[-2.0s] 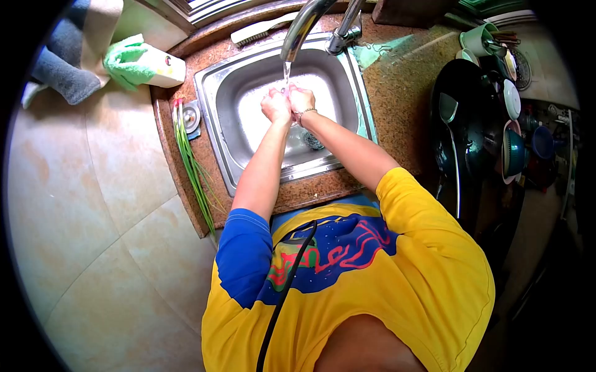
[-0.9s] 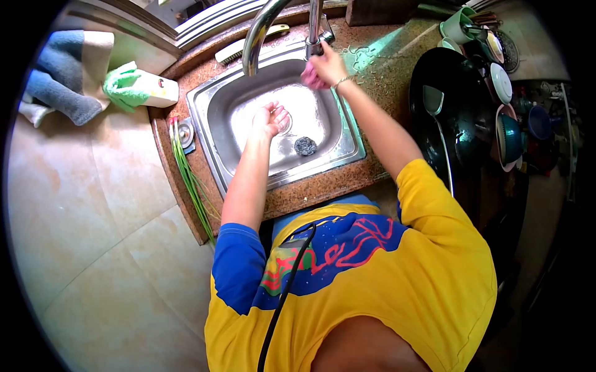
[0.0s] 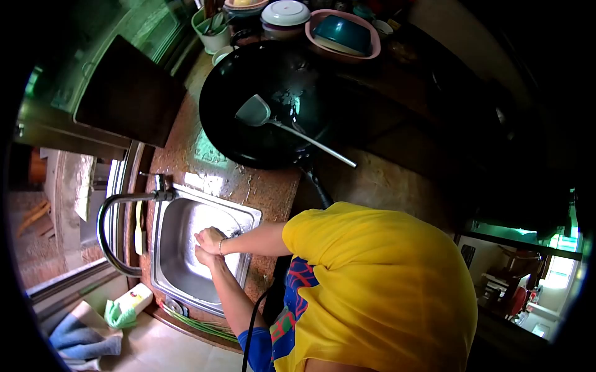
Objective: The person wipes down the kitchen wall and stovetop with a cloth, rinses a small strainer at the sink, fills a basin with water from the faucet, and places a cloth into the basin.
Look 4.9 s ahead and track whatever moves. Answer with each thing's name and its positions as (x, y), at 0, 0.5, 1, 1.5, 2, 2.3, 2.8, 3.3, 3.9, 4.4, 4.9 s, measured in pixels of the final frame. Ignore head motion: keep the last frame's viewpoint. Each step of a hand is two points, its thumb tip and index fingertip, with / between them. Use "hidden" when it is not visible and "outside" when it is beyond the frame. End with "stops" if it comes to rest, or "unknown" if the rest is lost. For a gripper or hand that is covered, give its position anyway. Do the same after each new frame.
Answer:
pink cloth: hidden hidden (194, 227) (446, 110) (497, 114) (497, 105) (491, 62) (489, 47) (458, 23) (470, 34) (474, 36)
left hand: (195, 239)/(203, 233) (197, 230)/(207, 221) (172, 226)/(169, 210) (442, 99)/(457, 82) (500, 97)/(502, 92) (497, 81)/(489, 77) (485, 54)/(480, 57) (479, 44)/(476, 47) (448, 21)/(443, 16) (470, 40)/(466, 33) (479, 49)/(468, 32)
right hand: (196, 234)/(204, 236) (197, 232)/(209, 233) (201, 228)/(199, 216) (440, 116)/(447, 106) (499, 122)/(498, 115) (508, 107)/(508, 101) (499, 69)/(496, 67) (486, 49)/(490, 47) (454, 27)/(451, 26) (468, 41)/(469, 42) (472, 46)/(474, 46)

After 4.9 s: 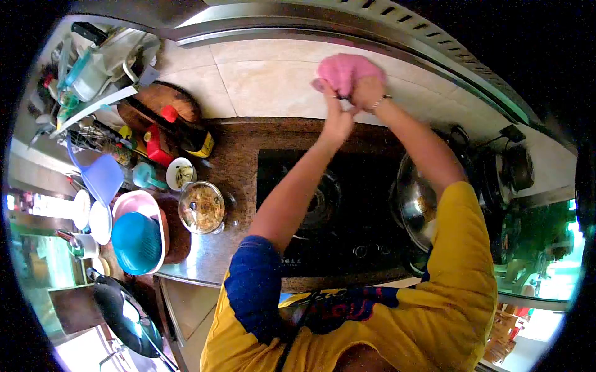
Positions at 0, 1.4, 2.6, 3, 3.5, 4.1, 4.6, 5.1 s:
pink cloth: (348, 73) (341, 66) (278, 80) (310, 78) (378, 131) (379, 140) (384, 134) (302, 128)
left hand: (359, 107)/(323, 79) (333, 96)/(306, 72) (287, 118)/(268, 92) (321, 120)/(307, 88) (349, 148)/(346, 134) (362, 153)/(357, 135) (330, 170)/(333, 163) (276, 163)/(278, 164)
right hand: (353, 97)/(359, 93) (327, 86)/(335, 75) (285, 92)/(288, 90) (321, 90)/(317, 86) (380, 122)/(374, 117) (385, 135)/(381, 130) (382, 125)/(386, 132) (297, 121)/(310, 128)

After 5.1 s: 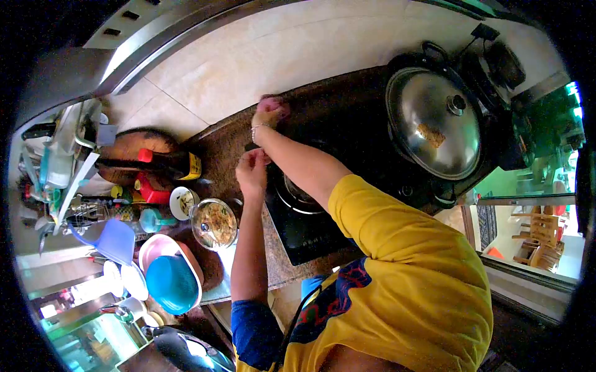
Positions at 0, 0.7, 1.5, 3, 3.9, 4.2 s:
pink cloth: (274, 107) (251, 137) (256, 109) (226, 139) (317, 109) (318, 102)
left hand: (261, 152)/(263, 151) (233, 153)/(235, 148) (224, 121)/(225, 115) (204, 133)/(194, 125) (345, 105)/(341, 96) (295, 101)/(285, 95)
right hand: (266, 103)/(281, 104) (265, 114)/(250, 120) (266, 90)/(280, 88) (237, 124)/(237, 120) (343, 97)/(341, 98) (345, 83)/(343, 87)

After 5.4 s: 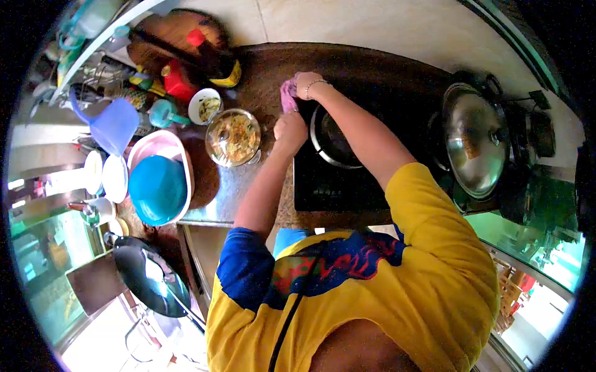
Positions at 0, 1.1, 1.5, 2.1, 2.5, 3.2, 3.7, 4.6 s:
pink cloth: (290, 94) (310, 198) (364, 219) (417, 200) (432, 166) (416, 105) (412, 78) (301, 66)
left hand: (297, 121)/(292, 119) (296, 206)/(287, 204) (327, 219)/(321, 210) (383, 205)/(389, 189) (401, 185)/(409, 168) (414, 155)/(419, 144) (386, 158)/(391, 149) (295, 135)/(287, 116)
right hand: (307, 92)/(308, 92) (300, 178)/(297, 165) (338, 208)/(332, 196) (392, 181)/(391, 171) (397, 159)/(410, 137) (389, 98)/(410, 87) (387, 69)/(401, 68) (289, 75)/(303, 56)

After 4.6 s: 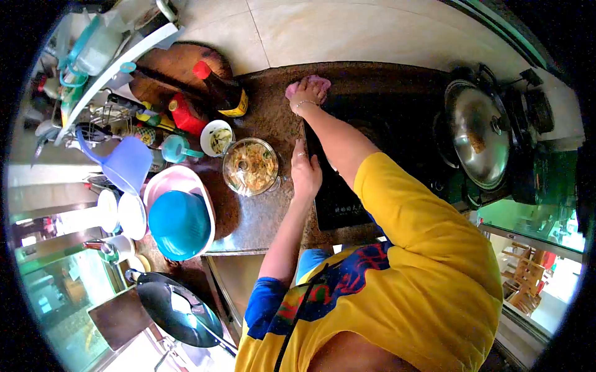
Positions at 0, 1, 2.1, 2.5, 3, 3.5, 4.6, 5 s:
pink cloth: (308, 89) (297, 151) (261, 218) (289, 212) (296, 225) (292, 229) stops
black wok with long handle: (179, 310) (179, 310) (179, 310) (179, 310) (179, 310) (182, 313) (191, 295) (344, 196)
left hand: (312, 158)/(301, 140) (322, 190)/(298, 172) (253, 241)/(249, 237) (292, 245)/(280, 241) (234, 357)/(231, 356) (230, 361)/(240, 361) outside/(285, 371) (351, 330)/(360, 332)
right hand: (295, 98)/(306, 78) (300, 177)/(288, 163) (265, 243)/(255, 240) (294, 236)/(283, 231) (268, 277)/(262, 264) (230, 361)/(239, 361) outside (365, 334)/(355, 334)

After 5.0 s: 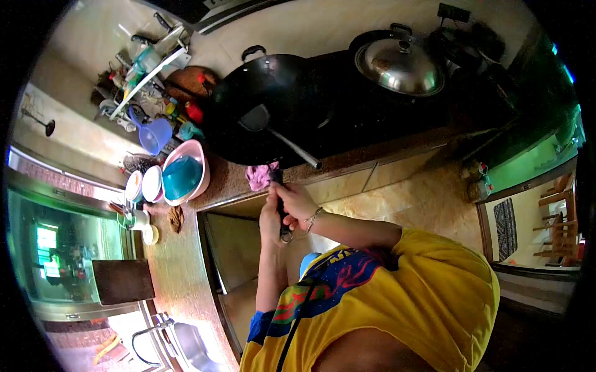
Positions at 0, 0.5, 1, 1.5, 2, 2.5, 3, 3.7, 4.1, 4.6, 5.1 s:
black wok with long handle: (267, 110) (296, 90) (296, 85) (299, 86) (299, 86) (299, 86) (299, 86) (293, 87) (291, 89) stops
metal spatula: (277, 135) (277, 135) (277, 135) (277, 135) (315, 86) (292, 94) (285, 131) (286, 135) (286, 135) hidden hidden
domed steel wok lid: (399, 67) (399, 67) (399, 67) (399, 67) (394, 70) (385, 40) (296, 85) (295, 92) (295, 96) (282, 103) (282, 103)
left hand: (270, 191)/(283, 199) (306, 146)/(317, 156) (308, 137)/(319, 149) (314, 128)/(300, 123) (349, 122)/(340, 115) (286, 132)/(279, 123) (296, 136)/(277, 133) (309, 140)/(315, 151) (312, 141)/(316, 157) (296, 199)/(302, 199) (249, 250)/(253, 249)
right hand: (274, 181)/(275, 197) (310, 141)/(313, 156) (311, 134)/(313, 148) (389, 78)/(391, 80) (395, 45)/(404, 39) (382, 10)/(391, 11) (287, 60)/(295, 56) (284, 68)/(293, 64) (283, 71)/(292, 59) (240, 115)/(241, 100) (236, 208)/(242, 188)

